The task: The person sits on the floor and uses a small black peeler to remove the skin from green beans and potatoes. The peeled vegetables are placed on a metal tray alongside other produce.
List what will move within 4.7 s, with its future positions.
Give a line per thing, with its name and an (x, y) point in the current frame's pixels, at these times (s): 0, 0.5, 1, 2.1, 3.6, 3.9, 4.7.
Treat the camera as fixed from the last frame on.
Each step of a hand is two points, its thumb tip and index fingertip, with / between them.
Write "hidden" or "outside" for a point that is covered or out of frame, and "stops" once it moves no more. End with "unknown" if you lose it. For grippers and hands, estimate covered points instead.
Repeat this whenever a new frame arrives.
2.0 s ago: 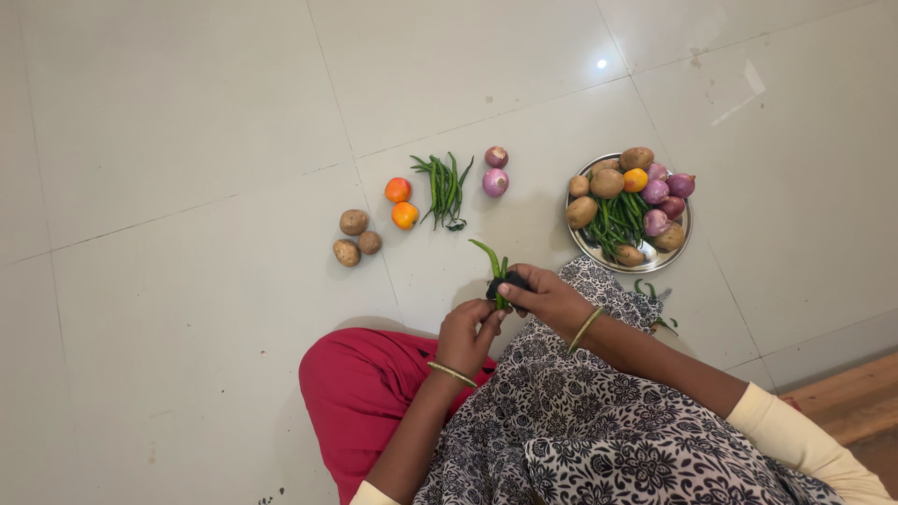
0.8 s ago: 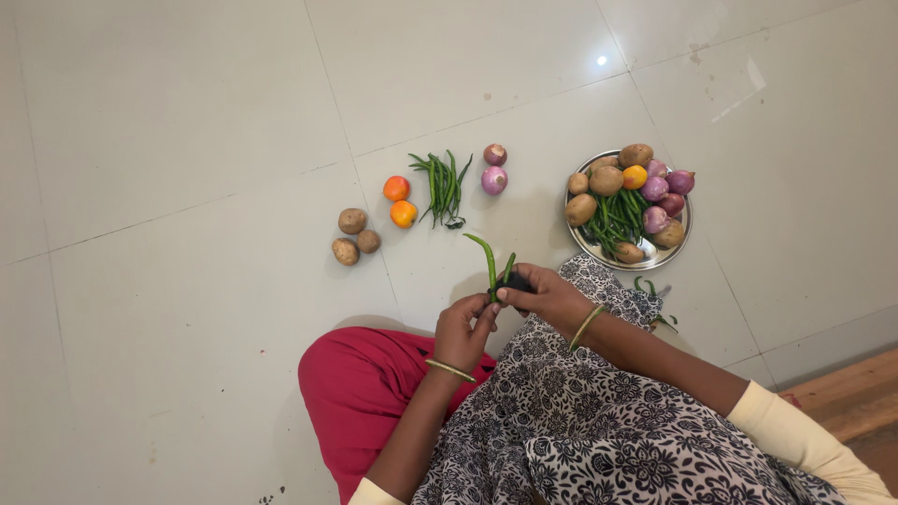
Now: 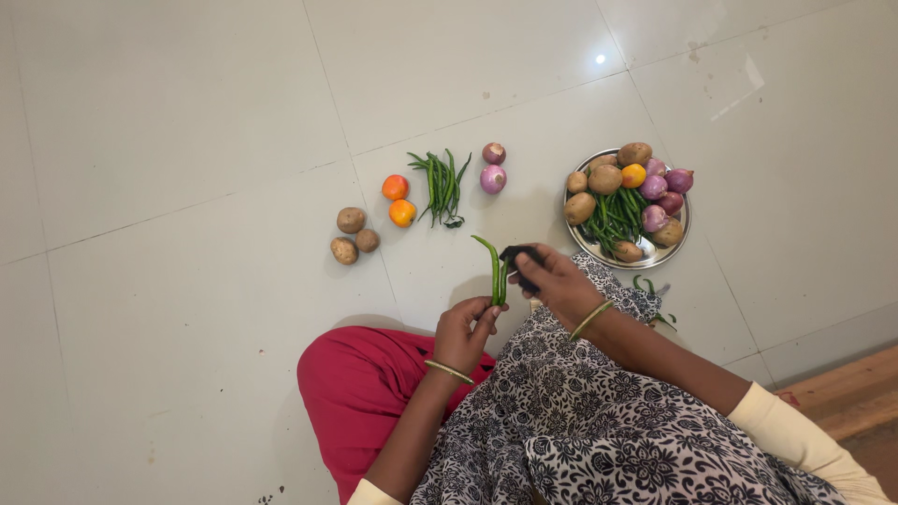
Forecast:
small black peeler pad: (521, 261) (514, 283) (515, 274) (507, 291) (506, 266) (506, 292) (510, 275)
left hand: (497, 308)/(503, 307) (502, 313)/(505, 313) (504, 324)/(511, 323) (501, 314)/(506, 319) (485, 310)/(492, 311) (500, 315)/(502, 318) (504, 324)/(512, 326)
right hand: (521, 261)/(511, 258) (502, 294)/(497, 294) (508, 281)/(499, 283) (500, 303)/(495, 300) (511, 275)/(497, 268) (500, 299)/(494, 298) (506, 286)/(498, 277)

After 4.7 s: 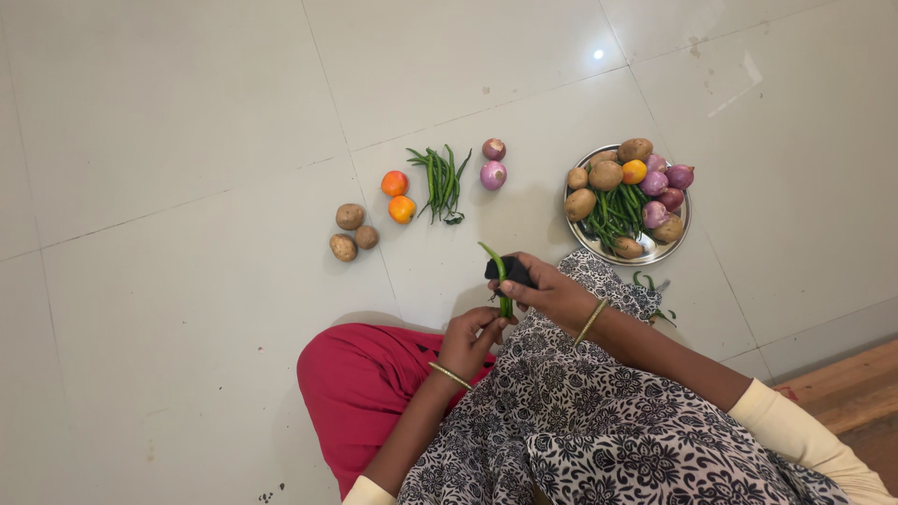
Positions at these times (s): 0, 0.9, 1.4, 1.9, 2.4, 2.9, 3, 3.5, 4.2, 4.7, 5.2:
small black peeler pad: (511, 272) (515, 283) (508, 285) (516, 276) (517, 277) (514, 293) (517, 291) (538, 257) (549, 271) (546, 273) (543, 278)
small bunch of green beans: (502, 278) (507, 275) (501, 276) (509, 284) (510, 284) (504, 287) (506, 288) (496, 300) (429, 175) (429, 171) (436, 170)
left hand: (504, 321)/(512, 323) (508, 319)/(514, 320) (508, 319)/(516, 322) (504, 325)/(510, 325) (505, 325)/(509, 325) (504, 326)/(507, 330) (506, 330)/(506, 331) (471, 332)/(472, 330) (441, 192)/(435, 201) (435, 200)/(434, 204) (447, 192)/(432, 200)
right hand: (507, 283)/(498, 274) (507, 294)/(500, 289) (502, 297)/(498, 295) (508, 285)/(503, 284) (511, 284)/(506, 287) (503, 307)/(501, 299) (505, 303)/(502, 299) (539, 252)/(532, 255) (546, 268)/(540, 268) (539, 272)/(533, 274) (536, 280)/(530, 279)

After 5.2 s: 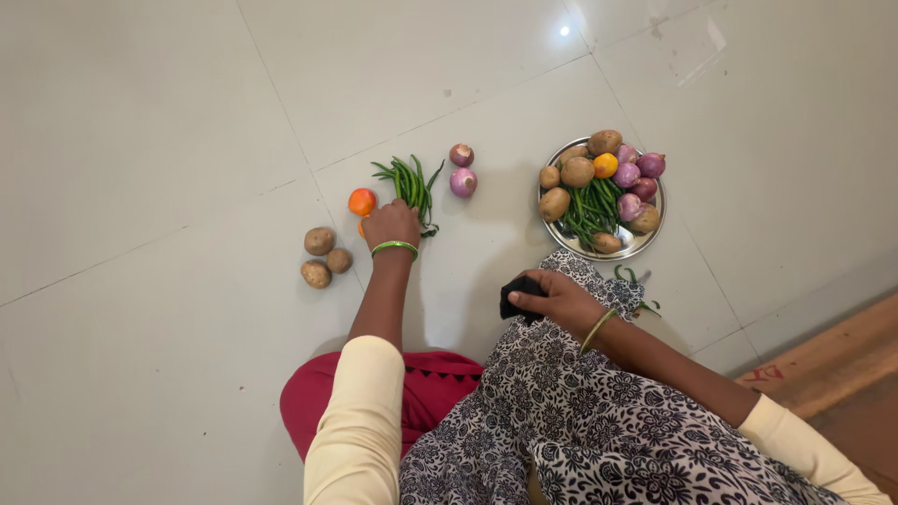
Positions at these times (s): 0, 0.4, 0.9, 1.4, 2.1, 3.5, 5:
small black peeler pad: (521, 295) (624, 237) (623, 241) (623, 246) (588, 223) (494, 292) (486, 294)
oval light brown potato: (606, 243) (606, 243) (614, 241) (614, 243) (565, 224) (455, 303) (470, 310)
left hand: (416, 210)/(400, 219) (424, 273)/(425, 266) (419, 293)/(421, 290) (423, 296)/(426, 293) (445, 302)/(445, 286) (456, 310)/(460, 292) (468, 318)/(460, 296)
right hand: (514, 298)/(508, 296) (621, 244)/(617, 224) (607, 263)/(607, 235) (612, 249)/(616, 230) (563, 235)/(564, 209) (484, 306)/(492, 276) (479, 295)/(471, 288)

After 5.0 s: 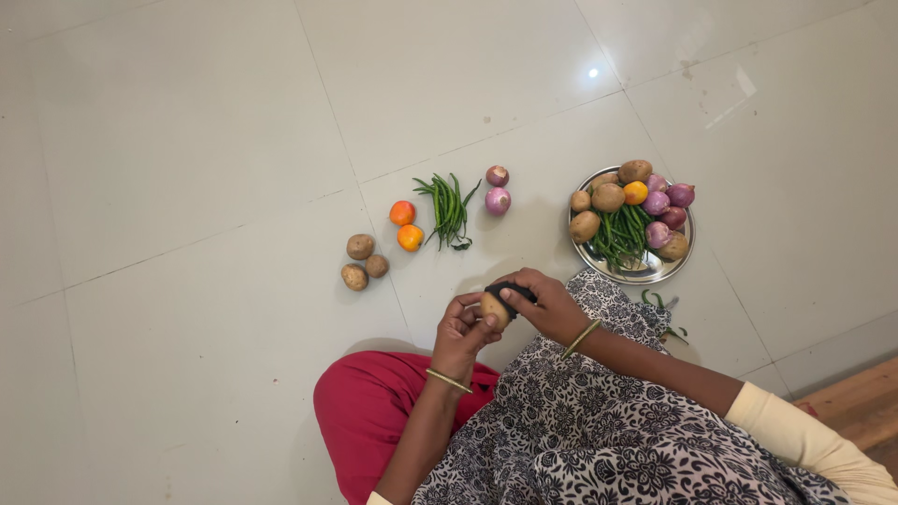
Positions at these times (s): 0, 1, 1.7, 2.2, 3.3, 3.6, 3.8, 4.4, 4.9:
oval light brown potato: (494, 309) (486, 303) (495, 300) (480, 293) (496, 310) (490, 304) (478, 296) (490, 302) (490, 306)
left hand: (491, 316)/(485, 296) (483, 310)/(474, 293) (489, 312)/(483, 287) (481, 305)/(471, 284) (492, 315)/(488, 293) (482, 311)/(475, 292) (469, 304)/(461, 288) (486, 312)/(480, 289) (493, 316)/(484, 291)

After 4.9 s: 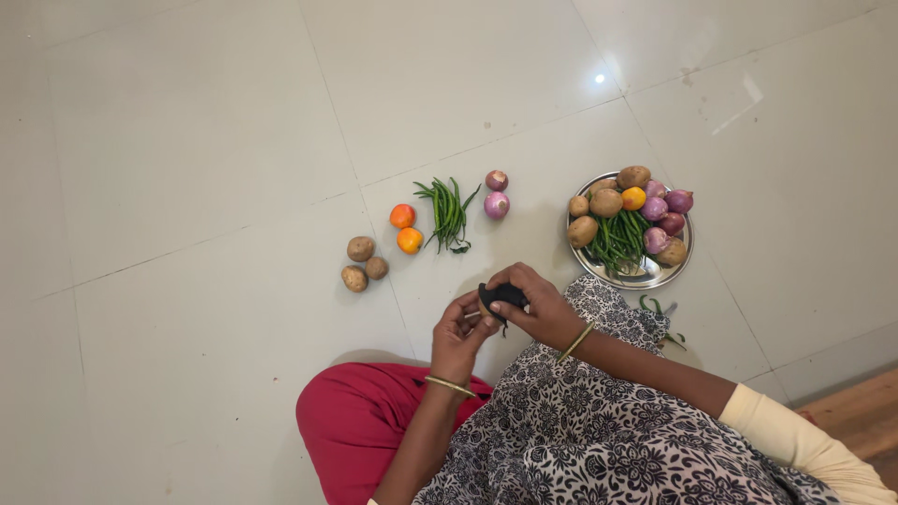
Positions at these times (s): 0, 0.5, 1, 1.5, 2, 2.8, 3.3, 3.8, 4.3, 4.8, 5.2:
left hand: (490, 319)/(482, 294) (495, 316)/(480, 295) (483, 309)/(469, 288) (489, 313)/(479, 290) (479, 306)/(468, 287) stops
right hand: (495, 306)/(494, 285) (504, 284)/(495, 287) (498, 303)/(496, 282) (506, 287)/(499, 284) (504, 306)/(496, 278) (503, 293)/(496, 282) (498, 309)/(493, 293) (504, 299)/(501, 286) (500, 313)/(495, 296) (504, 301)/(504, 288) (499, 317)/(496, 299)

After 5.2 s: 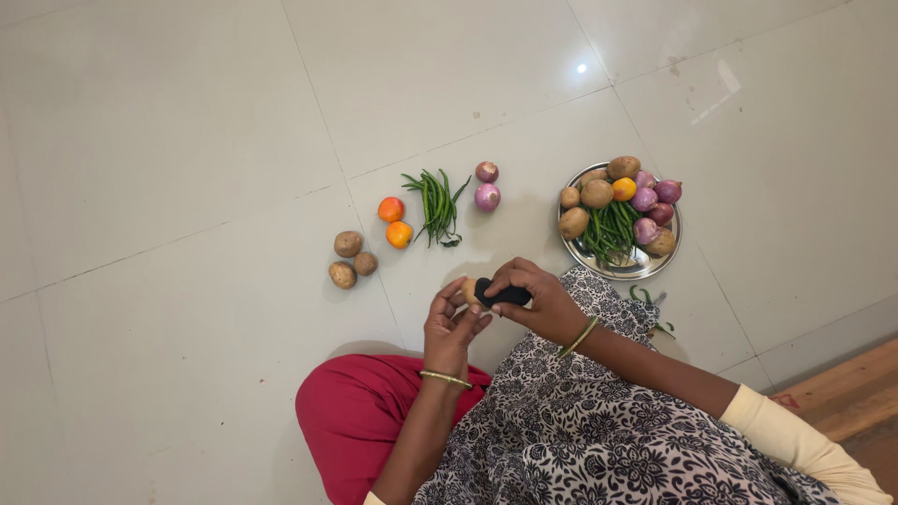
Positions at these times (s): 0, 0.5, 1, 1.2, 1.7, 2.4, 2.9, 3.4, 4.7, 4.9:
oval light brown potato: (473, 292) (483, 296) (475, 293) (490, 305) (472, 293) (488, 300) (475, 295) (483, 298) (469, 296) (479, 303)
right hand: (494, 312)/(491, 294) (500, 293)/(498, 280) (495, 311)/(493, 292) (499, 303)/(495, 286) (497, 302)/(496, 287) (501, 292)/(497, 280) (495, 310)/(494, 291) (501, 293)/(498, 281) (494, 311)/(493, 295) (497, 308)/(493, 291)

